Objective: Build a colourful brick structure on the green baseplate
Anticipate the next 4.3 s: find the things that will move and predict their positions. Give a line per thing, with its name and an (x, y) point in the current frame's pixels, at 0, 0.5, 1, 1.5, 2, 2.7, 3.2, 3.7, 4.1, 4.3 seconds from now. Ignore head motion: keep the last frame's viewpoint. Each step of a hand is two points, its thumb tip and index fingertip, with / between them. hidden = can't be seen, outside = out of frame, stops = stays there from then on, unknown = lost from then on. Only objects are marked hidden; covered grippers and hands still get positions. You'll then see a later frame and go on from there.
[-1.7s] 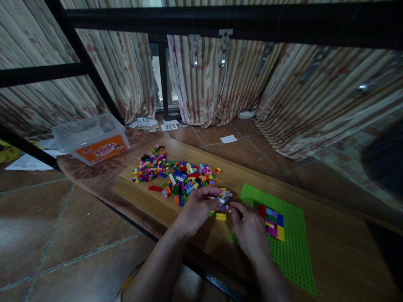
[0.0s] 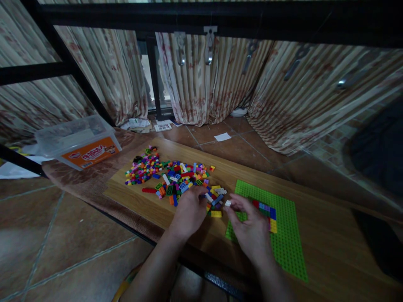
small white brick: hidden hidden hidden (219, 208) hidden hidden (276, 218) (261, 220) stops
left hand: (205, 199)/(212, 194) (201, 203)/(212, 196) (201, 195)/(211, 191) (202, 194)/(210, 190) (201, 194)/(209, 190) (214, 197)/(221, 194) (254, 235)/(258, 222) (261, 240)/(263, 223) stops
right hand: (229, 207)/(229, 197) (230, 212)/(223, 206) (231, 210)/(224, 202) (223, 211)/(218, 210) (233, 208)/(227, 205) (233, 209)/(227, 207) (278, 220)/(270, 213) (265, 222)/(255, 218) stops

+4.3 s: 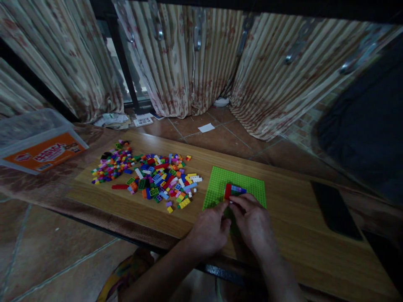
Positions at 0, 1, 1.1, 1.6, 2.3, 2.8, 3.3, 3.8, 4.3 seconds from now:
left hand: (230, 222)/(233, 204) (230, 221)/(231, 202) (230, 221)/(231, 202) (230, 222)/(231, 202) (226, 212)/(229, 217) stops
right hand: (234, 203)/(227, 200) (235, 200)/(233, 203) (235, 200)/(233, 202) (234, 200)/(233, 202) (242, 192)/(242, 192) (233, 193)/(234, 192) stops

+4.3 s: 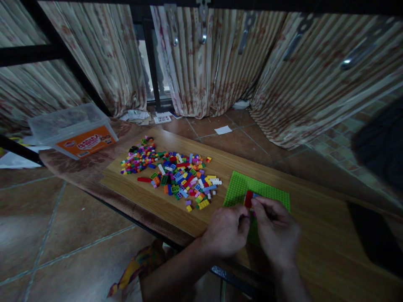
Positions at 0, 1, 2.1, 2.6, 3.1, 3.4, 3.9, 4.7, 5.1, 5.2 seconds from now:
small white brick: hidden hidden hidden (236, 198) (246, 203) (251, 209) (258, 211) (253, 211) stops
left hand: (247, 220)/(252, 225) (218, 179)/(221, 187) (217, 181)/(215, 182) (230, 191)/(228, 198) (249, 203)/(244, 213) (252, 208)/(250, 218) (246, 215)/(253, 209) (250, 222)/(254, 211) stops
right hand: (255, 201)/(254, 200) (238, 201)/(235, 199) (218, 198)/(214, 198) (239, 202)/(233, 195) (248, 209)/(240, 203) (256, 212)/(247, 211) (262, 213)/(257, 213) (257, 213)/(254, 214) (258, 211)/(260, 207) (258, 211)/(261, 207)

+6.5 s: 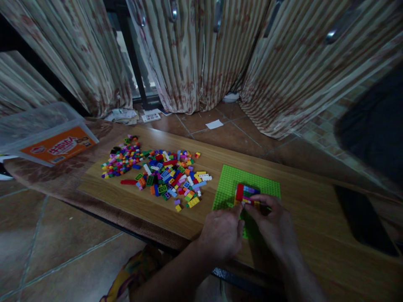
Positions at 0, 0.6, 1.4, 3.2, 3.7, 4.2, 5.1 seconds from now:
left hand: (243, 222)/(244, 207) (242, 223)/(243, 208) (243, 219)/(245, 206) (207, 187)/(213, 183) (174, 168)/(176, 166) (184, 184)/(186, 184) (208, 181)/(208, 178)
right hand: (247, 203)/(250, 200) (247, 203)/(248, 199) (270, 194)/(269, 196) (199, 202)/(195, 198) (204, 200)/(198, 200) (203, 202)/(196, 204) (227, 201)/(223, 194)

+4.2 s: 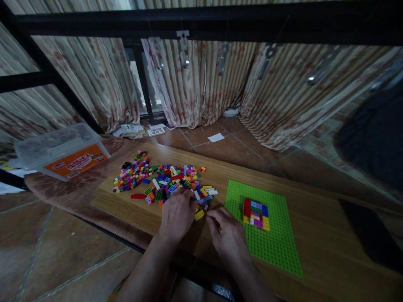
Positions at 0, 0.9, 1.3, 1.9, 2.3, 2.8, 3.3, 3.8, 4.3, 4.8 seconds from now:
light blue brick: hidden (213, 196) (240, 215) (241, 216) stops
left hand: (193, 200)/(194, 199) (217, 197)/(216, 193) (249, 217)/(246, 214) (252, 219)/(248, 215) (246, 217)/(244, 215) (244, 223)/(250, 220) (244, 222)/(248, 217) (246, 227)/(250, 222) (246, 228)/(251, 226) (246, 230)/(249, 227)
right hand: (211, 218)/(205, 220) (235, 218)/(231, 210) (247, 221)/(243, 213) (249, 225)/(249, 217) (251, 222)/(249, 219) (249, 220)/(246, 217) (254, 219)/(252, 215) (256, 219)/(261, 203) stops

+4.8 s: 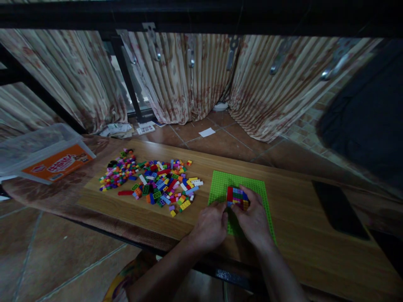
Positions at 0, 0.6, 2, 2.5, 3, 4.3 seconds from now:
left hand: (227, 214)/(232, 211) (226, 199)/(229, 200) (227, 203)/(230, 201) (222, 203)/(226, 201) (204, 187)/(210, 186) (217, 203)/(221, 195)
right hand: (235, 203)/(240, 187) (252, 200)/(250, 191) (243, 201)/(239, 191) (237, 203)/(234, 194) (246, 197)/(246, 190) (250, 195)/(250, 191)

